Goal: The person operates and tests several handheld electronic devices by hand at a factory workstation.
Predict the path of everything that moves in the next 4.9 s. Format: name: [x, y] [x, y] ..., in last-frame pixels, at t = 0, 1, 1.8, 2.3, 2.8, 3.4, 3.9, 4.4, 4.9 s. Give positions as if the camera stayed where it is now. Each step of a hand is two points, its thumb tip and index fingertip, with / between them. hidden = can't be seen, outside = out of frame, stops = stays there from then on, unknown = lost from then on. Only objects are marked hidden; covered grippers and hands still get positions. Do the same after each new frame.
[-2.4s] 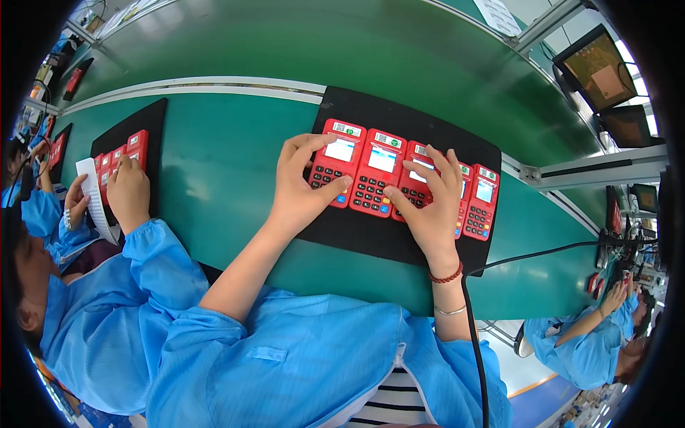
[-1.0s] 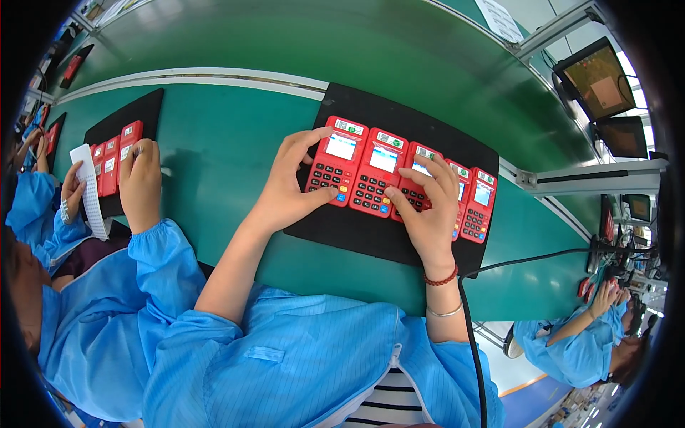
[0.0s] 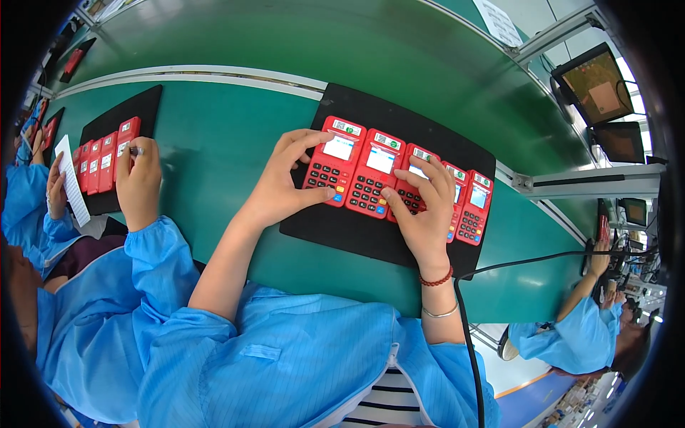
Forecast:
left hand: [330, 196]/[331, 138] [329, 181]/[332, 137] [360, 192]/[358, 151] [401, 214]/[423, 165] [402, 202]/[418, 166] [400, 219]/[418, 171] [414, 236]/[427, 181] [409, 231]/[424, 184] [327, 254]/[340, 227]
right hand: [386, 193]/[399, 175] [379, 193]/[397, 170] [452, 207]/[479, 186] [436, 230]/[473, 188] [438, 217]/[469, 187] [450, 229]/[482, 194] [465, 232]/[496, 202] [467, 228]/[490, 205] [433, 279]/[444, 263]

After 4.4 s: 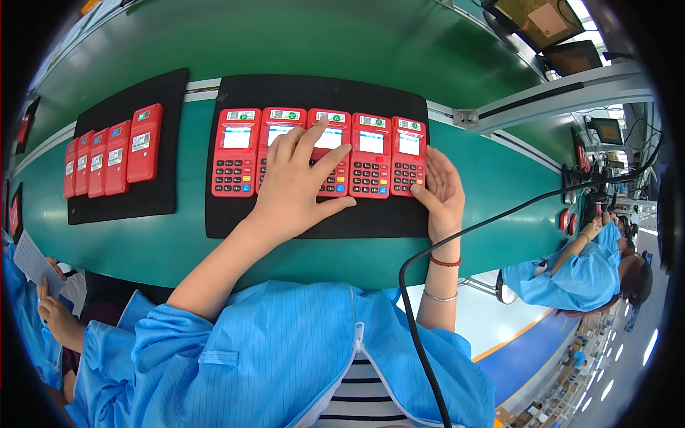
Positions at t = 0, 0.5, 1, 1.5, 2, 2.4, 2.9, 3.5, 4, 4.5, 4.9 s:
black tray of red terminals: [319, 158] [317, 154] [336, 36] [367, 30] stops
black tray of red terminals: [125, 154] [125, 154] [125, 154] [125, 154] [142, 145] [223, 145] [315, 164] [310, 156] stops
red payment terminal: [71, 168] [71, 168] [71, 168] [71, 168] [79, 157] [136, 159] [232, 153] [207, 147] [211, 145] [221, 149] [221, 148]
red payment terminal: [84, 163] [84, 163] [84, 163] [84, 163] [84, 163] [84, 163] [84, 163] [257, 157] stops
red payment terminal: [98, 163] [98, 163] [98, 163] [98, 163] [98, 163] [98, 163] [98, 163] [98, 163] [291, 166] [305, 155] [305, 155]
red payment terminal: [117, 157] [117, 157] [117, 157] [117, 157] [117, 157] [117, 157] [117, 157] [117, 157] [117, 157] [360, 170] [346, 158]
red payment terminal: [143, 142] [143, 142] [143, 142] [143, 142] [143, 142] [143, 142] [143, 142] [143, 142] [143, 142] [143, 142] [394, 162]
left hand: [345, 200]/[345, 146] [263, 246]/[266, 216] [290, 79]/[294, 64] [284, 82]/[289, 67] [88, 140]/[83, 154] [160, 143]/[144, 144] [275, 176]/[245, 127] [231, 154]/[221, 121] [252, 175]/[221, 129] [239, 185]/[213, 140] [235, 186]/[212, 138]
right hand: [413, 181]/[434, 149] [390, 243]/[396, 224] [401, 98]/[401, 86] [373, 96]/[373, 82] [349, 108]/[346, 91] [340, 135]/[348, 114] [405, 171]/[431, 148] [288, 173]/[300, 127] [328, 193]/[334, 150] [346, 200]/[355, 169] [370, 189]/[381, 167]

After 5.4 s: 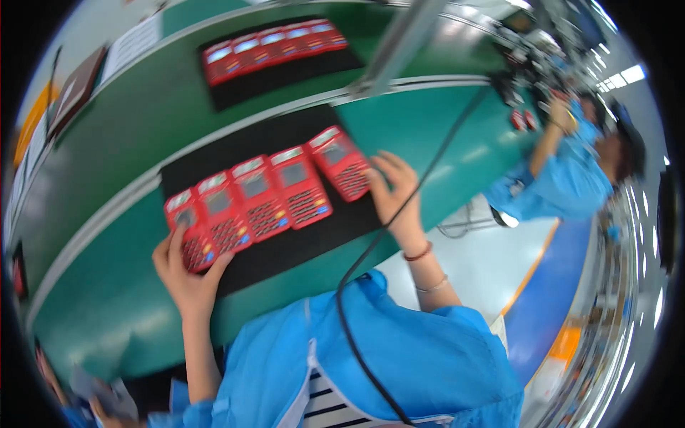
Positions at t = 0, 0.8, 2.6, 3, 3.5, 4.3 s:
red payment terminal: [189, 230] [192, 226] [191, 215] stops
left hand: [226, 255]/[184, 224] [231, 251]/[192, 221] [246, 269]/[224, 222] stops
right hand: [370, 175]/[374, 161] [331, 219]/[337, 189] [317, 237]/[311, 187] [311, 231]/[311, 183] stops

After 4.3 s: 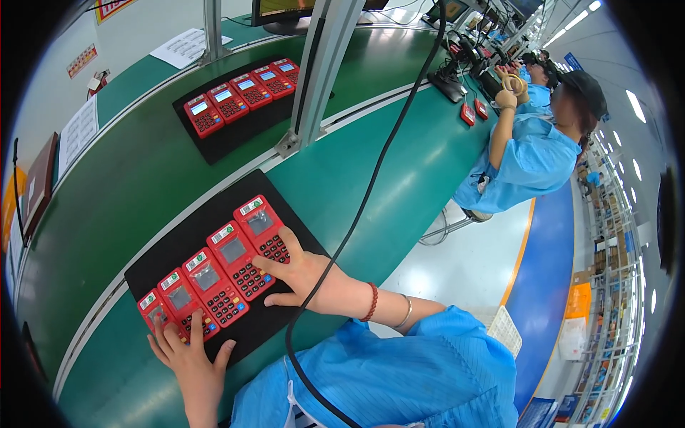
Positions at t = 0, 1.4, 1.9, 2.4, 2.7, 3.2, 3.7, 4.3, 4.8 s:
left hand: [226, 345]/[193, 314] [225, 344]/[192, 313] [224, 343]/[191, 312] [224, 344]/[192, 313] [220, 346]/[188, 312] [206, 342]/[174, 313] [147, 316]/[137, 303] [152, 321]/[141, 307] [173, 327]/[140, 301]

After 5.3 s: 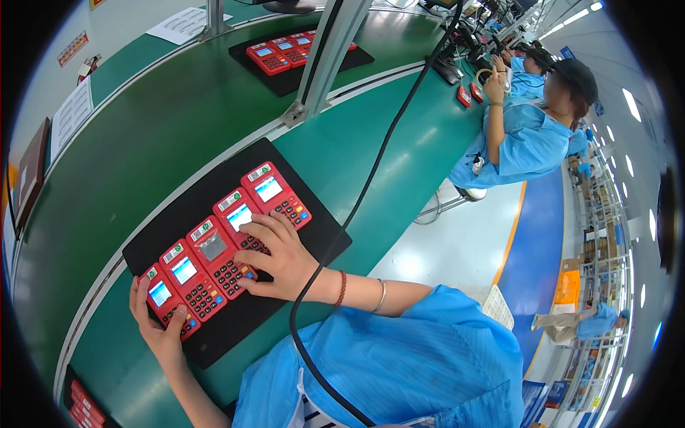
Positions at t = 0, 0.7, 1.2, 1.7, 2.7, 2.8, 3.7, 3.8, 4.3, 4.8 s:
left hand: [181, 308]/[144, 279] [180, 303]/[151, 281] [179, 306]/[153, 284] [181, 306]/[156, 285] [188, 304]/[162, 285] [192, 300]/[166, 281] [191, 306]/[164, 287] [190, 306]/[162, 287] [180, 300]/[154, 282] [165, 301]/[147, 283]

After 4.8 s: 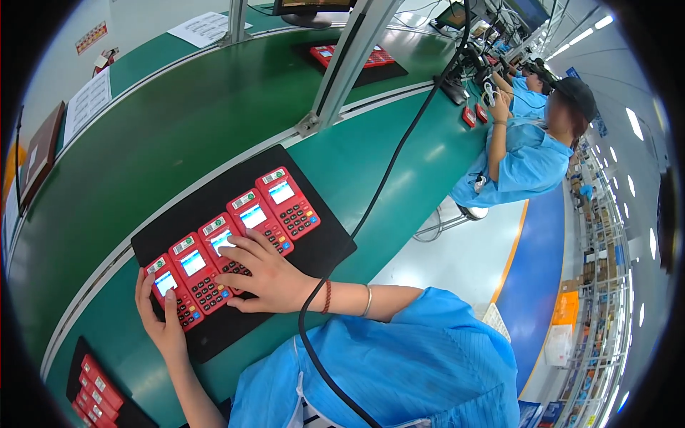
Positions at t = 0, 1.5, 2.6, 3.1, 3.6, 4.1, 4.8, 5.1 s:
left hand: [168, 294]/[151, 275] [156, 294]/[149, 277] [165, 294]/[156, 276] [158, 297]/[151, 278] [155, 293]/[148, 275] [156, 292]/[148, 275] [149, 294]/[138, 274] [200, 313]/[157, 271]
right hand: [234, 302]/[220, 282] [230, 304]/[220, 284] [294, 248]/[289, 231] [308, 230]/[307, 208] [303, 230]/[302, 210] [303, 228]/[302, 210] [301, 241]/[296, 221] [242, 288]/[218, 260]

